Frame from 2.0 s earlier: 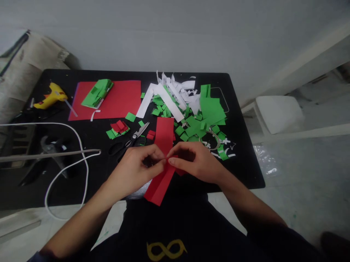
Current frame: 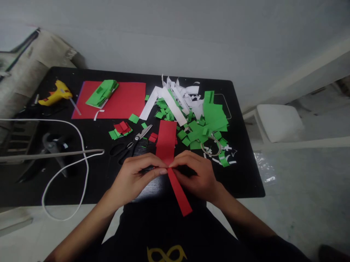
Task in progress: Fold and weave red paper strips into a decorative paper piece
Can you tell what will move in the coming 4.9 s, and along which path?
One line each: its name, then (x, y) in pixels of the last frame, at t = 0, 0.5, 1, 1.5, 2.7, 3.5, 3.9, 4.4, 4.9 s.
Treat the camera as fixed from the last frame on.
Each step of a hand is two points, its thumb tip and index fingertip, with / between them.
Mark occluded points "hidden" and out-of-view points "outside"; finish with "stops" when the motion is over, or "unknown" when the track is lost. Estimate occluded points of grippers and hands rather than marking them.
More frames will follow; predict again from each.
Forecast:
folded red paper strip with flaps: (175, 183) (175, 182) (168, 180) (162, 176) (157, 146) (157, 144) (156, 146) (165, 142) (166, 136)
left hand: (166, 169)/(168, 171) (164, 166)/(166, 168) (162, 163)/(163, 166) (164, 161)/(163, 165) (169, 154)/(167, 168) (167, 158)/(166, 162) (168, 160)/(165, 165) (171, 156)/(163, 158) (170, 153)/(159, 149)
right hand: (171, 169)/(170, 169) (170, 167)/(169, 167) (170, 167)/(169, 156) (171, 166)/(167, 157) (170, 154)/(173, 152) (169, 156)/(167, 151) (169, 157)/(170, 158) (171, 156)/(168, 154) (174, 157)/(168, 154)

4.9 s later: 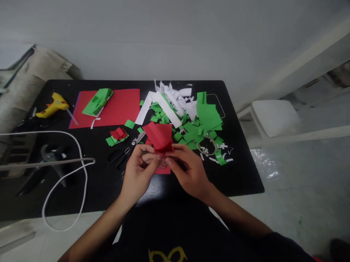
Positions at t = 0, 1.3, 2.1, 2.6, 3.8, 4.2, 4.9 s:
folded red paper strip with flaps: (160, 140) (161, 150) (157, 153) (157, 152) (159, 148) stops
left hand: (164, 156)/(154, 152) (155, 156)/(156, 152) (157, 156)/(155, 148) (159, 156)/(157, 149) (158, 153)/(156, 152) (160, 151)/(161, 148) (158, 153)/(157, 143)
right hand: (169, 159)/(163, 157) (166, 154)/(174, 137) (163, 162)/(162, 154) (161, 161)/(162, 155) (167, 154)/(166, 147) (159, 160)/(159, 151) (162, 155)/(160, 152)

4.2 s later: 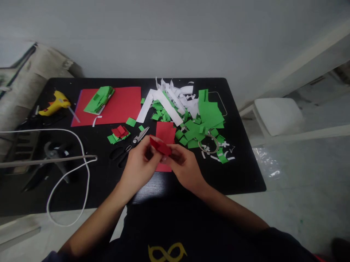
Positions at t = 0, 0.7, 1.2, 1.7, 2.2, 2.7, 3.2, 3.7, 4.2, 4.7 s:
folded red paper strip with flaps: (161, 146) (160, 147) (160, 148) (159, 147) (158, 149) (158, 149) (160, 151) (160, 148) (167, 141) (162, 146)
left hand: (161, 149)/(162, 146) (159, 151)/(159, 141) (159, 151)/(160, 140) (159, 150)/(159, 140) (160, 150)/(160, 138) (161, 152)/(160, 139) (162, 151)/(160, 139) (161, 151)/(160, 138) (159, 153)/(160, 146) (161, 154)/(160, 143)
right hand: (160, 158)/(160, 149) (164, 152)/(161, 149) (164, 150)/(161, 146) (164, 150)/(163, 147) (162, 150)/(163, 149) (162, 150)/(164, 147) (164, 148)/(163, 146) (164, 146)/(164, 147) (166, 145)/(166, 146) (166, 147)/(165, 144)

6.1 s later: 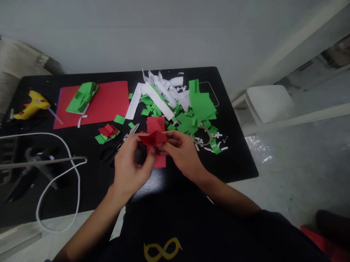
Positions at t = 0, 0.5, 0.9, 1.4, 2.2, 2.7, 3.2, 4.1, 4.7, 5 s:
folded red paper strip with flaps: (154, 139) (151, 144) (155, 143) (159, 150) (157, 146) (161, 142) (169, 152) (168, 160) (166, 145) (164, 145)
left hand: (153, 148)/(151, 138) (152, 144)/(151, 137) (154, 143)/(154, 139) (156, 145)/(154, 140) (154, 152)/(151, 145) (155, 156)/(150, 147) (157, 162)/(156, 157) (154, 160)/(156, 161) (154, 152)/(154, 152) (157, 152)/(155, 148)
right hand: (155, 141)/(160, 137) (151, 145)/(157, 139) (155, 142)/(159, 139) (163, 147)/(159, 139) (161, 151)/(165, 138) (159, 153)/(169, 138) (159, 163)/(160, 155) (160, 158)/(160, 156) (157, 157)/(162, 144) (160, 155)/(164, 148)

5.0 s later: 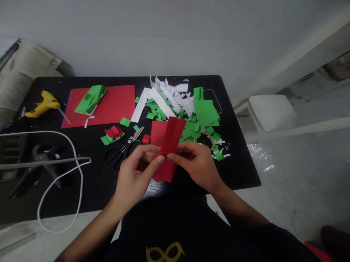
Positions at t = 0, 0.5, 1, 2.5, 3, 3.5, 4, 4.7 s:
folded red paper strip with flaps: (169, 149) (162, 147) (155, 158) (162, 156) stops
left hand: (162, 156)/(160, 152) (158, 155)/(156, 155) (161, 159)/(161, 157) (159, 160)/(157, 165) (157, 158)/(159, 163) (156, 158)/(158, 166) (155, 158)/(158, 167) (157, 160)/(159, 168)
right hand: (165, 158)/(169, 152) (166, 157)/(168, 151) (167, 159)/(167, 159) (161, 162)/(166, 149) (161, 162)/(167, 147) (159, 163)/(165, 151) (159, 162)/(165, 151) (156, 163)/(163, 154)

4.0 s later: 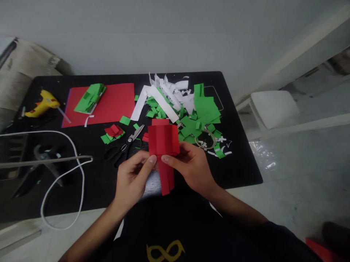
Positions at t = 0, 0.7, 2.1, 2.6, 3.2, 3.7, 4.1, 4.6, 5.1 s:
left hand: (155, 156)/(158, 165) (157, 159)/(160, 167) (157, 160)/(158, 168) (157, 160)/(157, 168) (156, 160)/(154, 169) (157, 160)/(153, 170) (158, 159)/(154, 169) (162, 159)/(165, 156) (165, 161)/(167, 160)
right hand: (159, 160)/(165, 149) (156, 161)/(164, 152) (158, 160)/(163, 154) (160, 160)/(161, 153) (159, 163)/(162, 152) (160, 162)/(165, 152) (161, 161)/(165, 151) (163, 158)/(168, 149) (164, 152)/(167, 147)

